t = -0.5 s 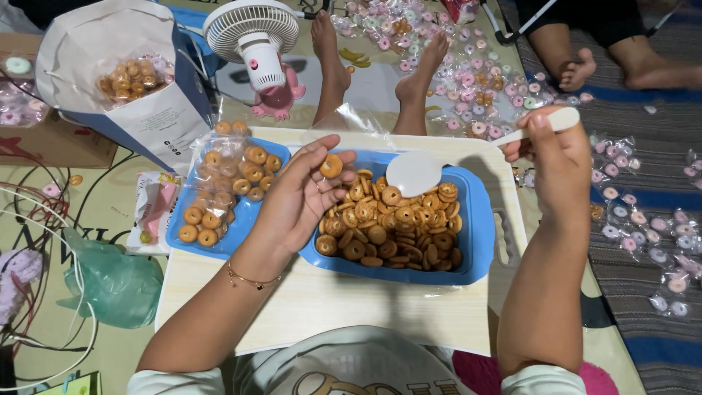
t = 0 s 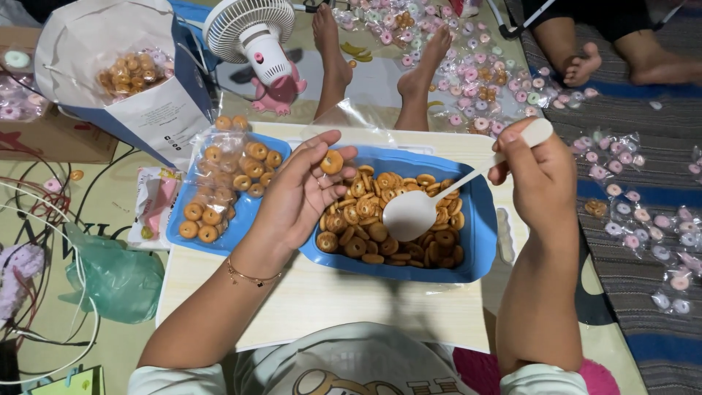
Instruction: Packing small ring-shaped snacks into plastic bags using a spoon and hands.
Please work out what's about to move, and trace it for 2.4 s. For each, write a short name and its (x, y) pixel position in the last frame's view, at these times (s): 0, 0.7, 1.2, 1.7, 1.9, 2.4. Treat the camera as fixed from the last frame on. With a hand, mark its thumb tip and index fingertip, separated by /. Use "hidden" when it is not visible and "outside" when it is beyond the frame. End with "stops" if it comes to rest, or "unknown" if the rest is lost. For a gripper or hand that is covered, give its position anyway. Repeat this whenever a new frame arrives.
white plastic spoon: (461, 182) (473, 171) (519, 146) (509, 150) (496, 159) (497, 156)
small clear plastic bag with a ring snack: (344, 137) (346, 139) (369, 171) (366, 175) (366, 178) (358, 175)
golden ring-shaped snack: hidden (397, 213) (436, 161) (410, 152) (383, 152) (374, 168)
left hand: (319, 150)/(335, 136) (328, 154)/(339, 136) (359, 179)/(372, 159) (365, 186)/(378, 163) (368, 185)/(378, 177) (365, 189)/(366, 163)
right hand: (511, 137)/(503, 143) (538, 115)/(526, 123) (622, 110)/(607, 117) (618, 131)/(604, 133) (600, 162)/(594, 153) (621, 180)/(609, 159)

